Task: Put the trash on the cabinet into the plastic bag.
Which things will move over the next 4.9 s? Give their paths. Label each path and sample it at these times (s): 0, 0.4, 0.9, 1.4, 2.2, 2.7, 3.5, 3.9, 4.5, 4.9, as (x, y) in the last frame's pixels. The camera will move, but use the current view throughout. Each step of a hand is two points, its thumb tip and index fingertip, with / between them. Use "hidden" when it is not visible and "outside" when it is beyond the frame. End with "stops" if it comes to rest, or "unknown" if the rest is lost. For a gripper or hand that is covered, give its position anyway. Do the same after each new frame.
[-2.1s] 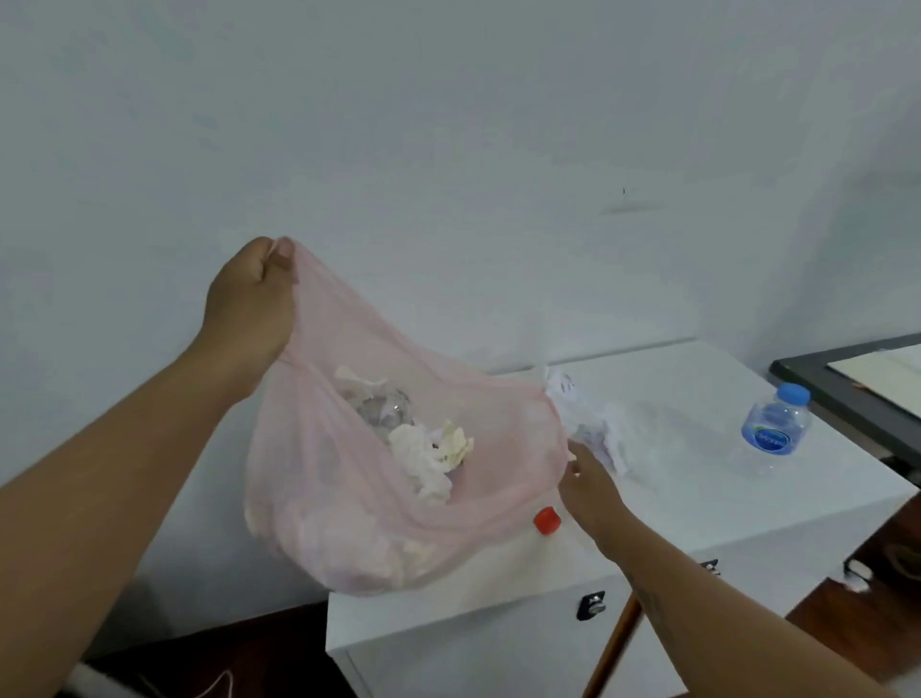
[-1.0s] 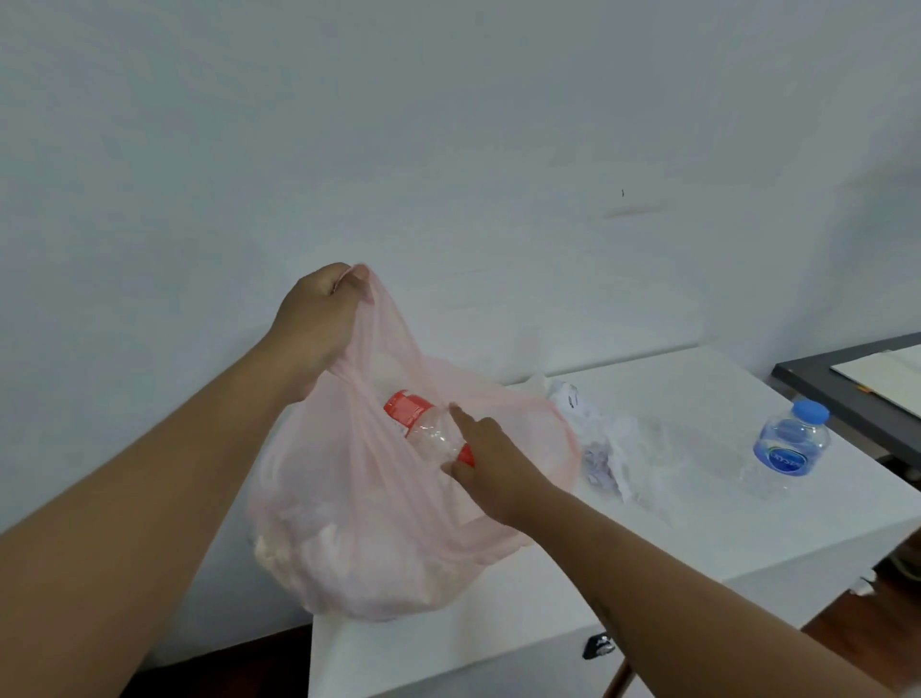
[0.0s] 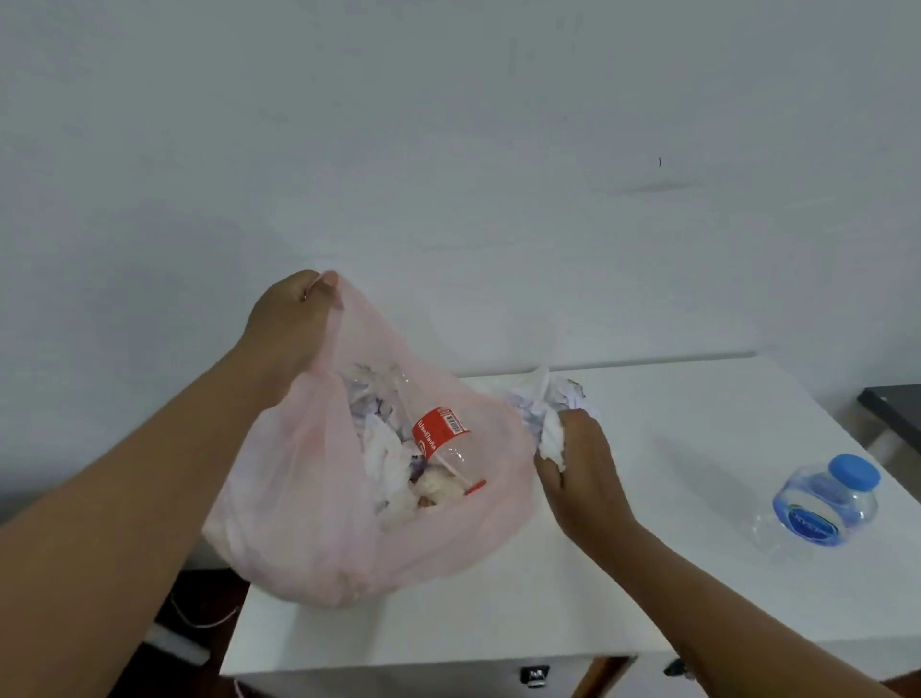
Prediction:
pink plastic bag: (363, 475) (329, 480) (356, 479) (372, 483) (326, 482) (363, 470) (344, 471) (313, 483) (362, 480) (356, 477)
water bottle with blue cap and label: (816, 509) (816, 509) (816, 509) (816, 509) (816, 509) (816, 509) (816, 509) (764, 486) (693, 455) (650, 436)
crumpled white tissue and paper: (555, 436) (393, 440) stops
crumpled white paper wad: (570, 397) (570, 397) (570, 397) (575, 422) (355, 409) (355, 409) (355, 409) hidden hidden hidden
crumpled paper with blue writing: (532, 400) (532, 400) (532, 400) (532, 400) (532, 400) (521, 376) (396, 363) (409, 402) stops
left hand: (325, 271)/(337, 311) (300, 262)/(312, 305) (313, 289)/(327, 326) (334, 299)/(345, 337) (273, 288)/(295, 323) (269, 299)/(293, 322) (274, 266)/(296, 305) (251, 264)/(273, 303) (389, 290)/(406, 316) (369, 280)/(388, 311)
right hand: (547, 449)/(546, 446) (360, 471)/(361, 392) (537, 469)/(560, 404) (581, 442)/(584, 448) (378, 399)/(385, 346) (497, 431)/(487, 398) (387, 367)/(390, 357) (312, 442)/(303, 362) (731, 450)/(774, 404) (668, 422)/(672, 418)

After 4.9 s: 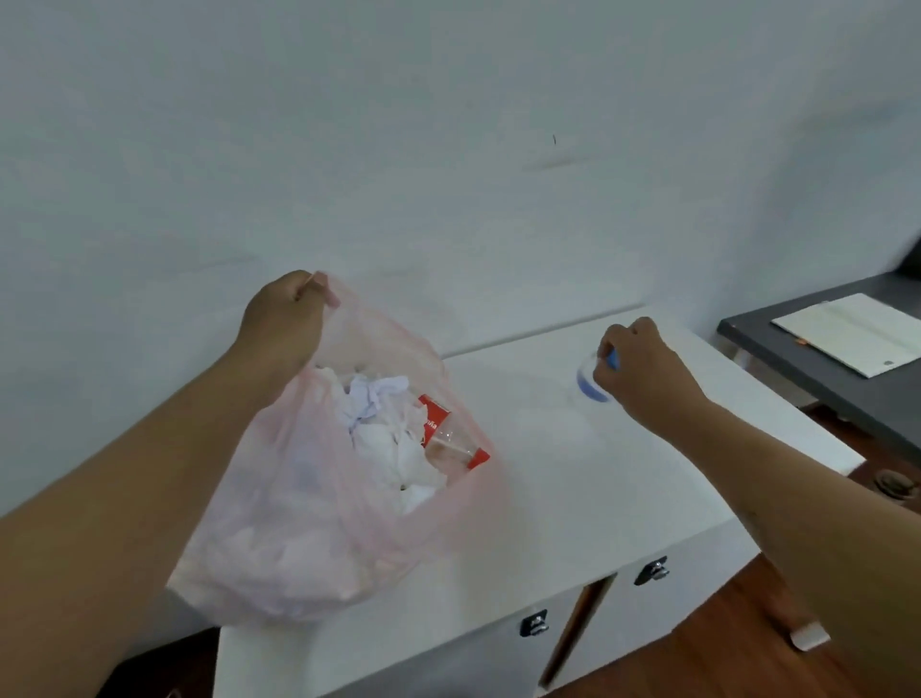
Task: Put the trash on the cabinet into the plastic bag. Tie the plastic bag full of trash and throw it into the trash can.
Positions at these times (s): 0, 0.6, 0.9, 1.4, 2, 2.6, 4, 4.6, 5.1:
pink plastic bag: (331, 482) (304, 482) (312, 484) (344, 346) (470, 318) (496, 340) (514, 385) (548, 356) (563, 351)
water bottle with blue cap and label: (594, 380) (497, 323) stops
left hand: (308, 273)/(333, 304) (206, 264)/(238, 303) (193, 279)/(224, 317) (126, 138)/(148, 186) (295, 179)/(297, 221) (399, 333)/(300, 325) (394, 314)/(414, 303) (417, 259)/(414, 281) (505, 311)/(526, 317)
right hand: (609, 363)/(611, 360) (455, 398)/(480, 380) (452, 411)/(453, 441) (509, 211)/(497, 229) (608, 169)/(598, 186) (611, 203)/(590, 218) (593, 269)/(573, 271) (581, 222)/(577, 229) (604, 274)/(615, 264)

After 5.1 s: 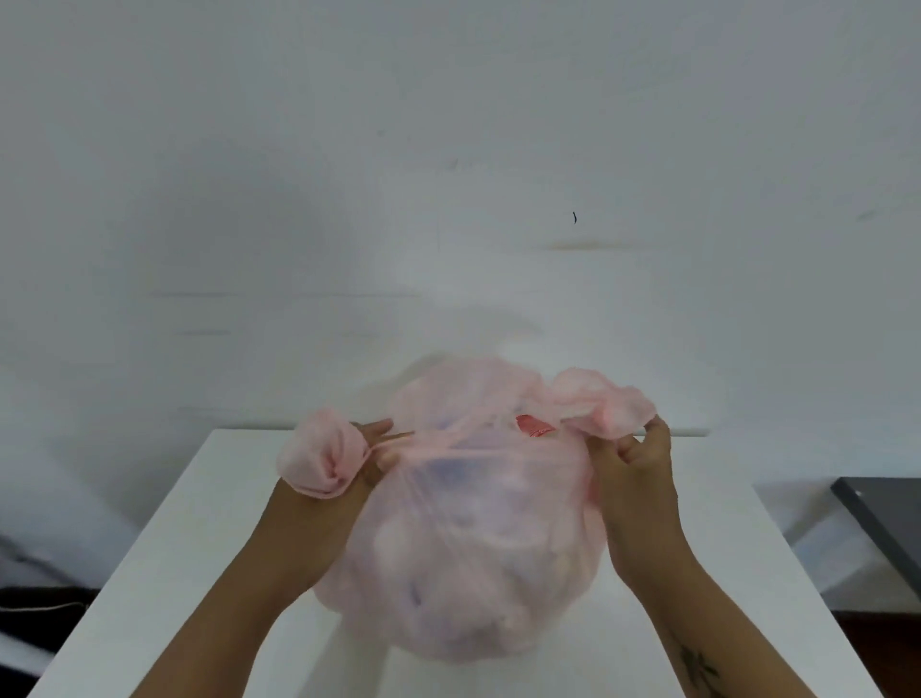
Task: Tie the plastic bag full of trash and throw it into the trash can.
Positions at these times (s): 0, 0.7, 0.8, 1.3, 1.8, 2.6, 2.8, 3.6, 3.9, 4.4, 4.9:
pink plastic bag: (468, 518) (472, 486) (473, 490) (472, 498) (485, 512) (494, 509) (498, 525) (515, 518) (516, 505) (532, 513) (518, 532)
left hand: (398, 445)/(404, 469) (332, 385)/(358, 376) (343, 382)/(356, 372) (259, 356)/(309, 377) (370, 397)/(407, 407) (374, 383)/(378, 385) (396, 368)/(440, 372) (489, 475)/(466, 394) (443, 417)/(476, 391) (414, 364)/(455, 370) (403, 356)/(421, 385)
right hand: (581, 417)/(616, 399) (581, 346)/(579, 354) (586, 351)/(605, 369) (666, 319)/(618, 323) (598, 373)/(579, 401) (609, 350)/(584, 355) (562, 362)/(537, 395) (559, 478)/(563, 412) (595, 382)/(557, 382) (612, 342)/(600, 340) (586, 346)/(565, 368)

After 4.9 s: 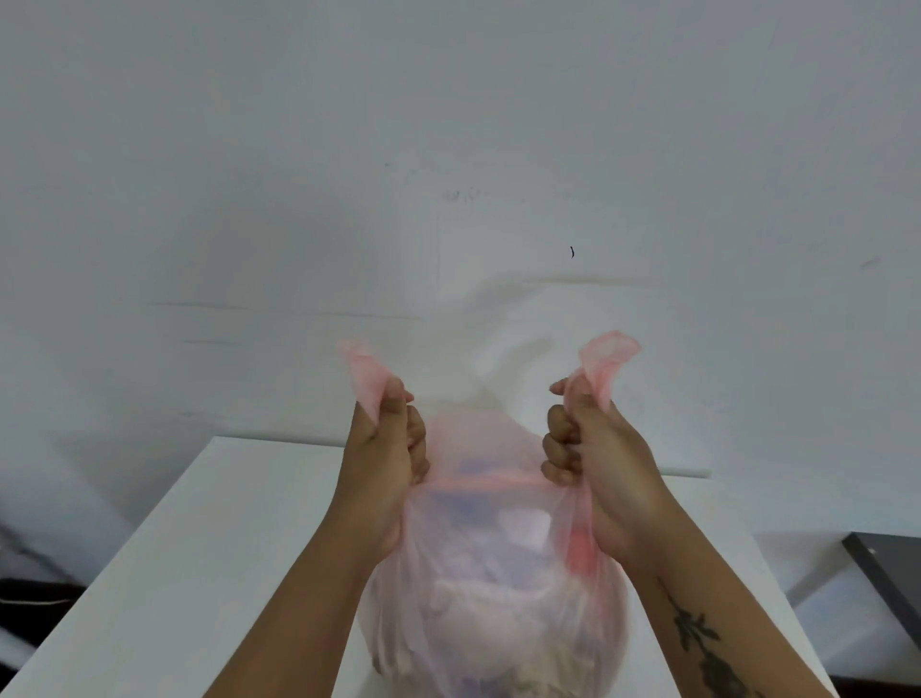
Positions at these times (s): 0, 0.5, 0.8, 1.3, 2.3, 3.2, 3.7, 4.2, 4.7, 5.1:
pink plastic bag: (492, 561) (493, 586) (494, 590) (503, 595) (512, 595) (501, 553) (484, 546) (486, 543) (487, 544) (505, 535)
left hand: (392, 375)/(408, 405) (454, 419)/(468, 424) (505, 426)/(502, 396) (500, 420)/(472, 459) (488, 389)/(476, 439) (409, 370)/(444, 408) (394, 372)/(446, 398) (517, 463)/(473, 406) (484, 433)/(509, 438) (443, 364)/(467, 400)
right hand: (573, 377)/(552, 398) (538, 417)/(521, 432) (506, 431)/(500, 438) (539, 404)/(530, 433) (505, 459)/(497, 478) (586, 397)/(589, 411) (569, 362)/(557, 388) (519, 503)/(609, 433) (583, 472)/(559, 468) (605, 390)/(588, 415)

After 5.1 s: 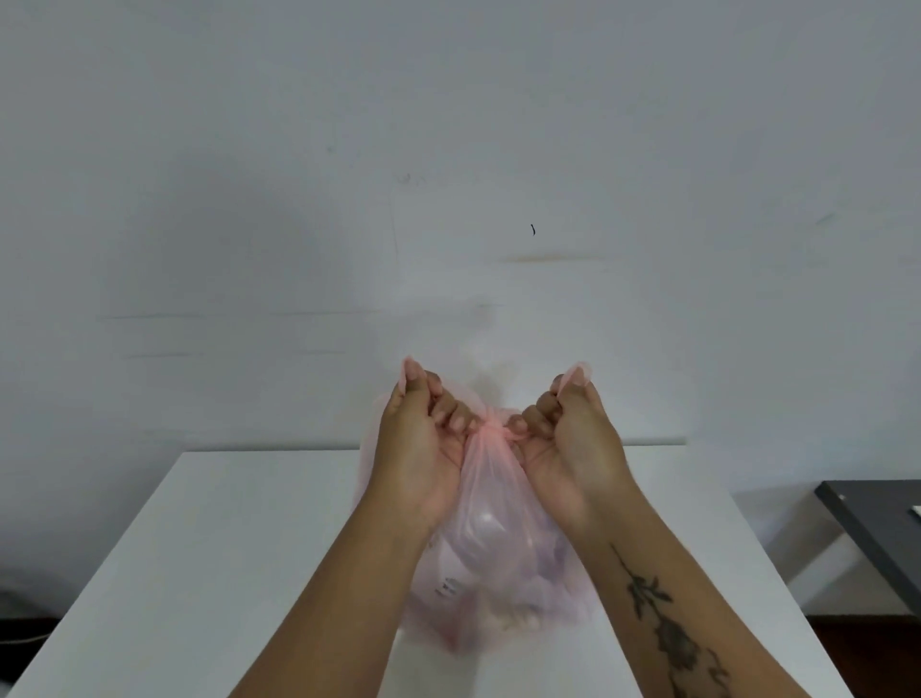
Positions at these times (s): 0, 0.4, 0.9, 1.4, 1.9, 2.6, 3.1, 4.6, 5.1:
pink plastic bag: (486, 525) (487, 518) (460, 532) (474, 556) (483, 550) (463, 524) (269, 531) outside outside
left hand: (409, 357)/(436, 392) (382, 386)/(404, 425) (392, 374)/(434, 395) (432, 373)/(467, 400) (512, 416)/(506, 431) (340, 421)/(363, 433) (145, 511)/(201, 484) outside outside
right hand: (577, 369)/(561, 395) (588, 368)/(574, 398) (474, 498)/(541, 403) (528, 402)/(510, 429) (515, 372)/(506, 376) (489, 428)/(489, 460) (255, 405)/(261, 446) (76, 647)/(113, 660) (188, 663)/(199, 665)

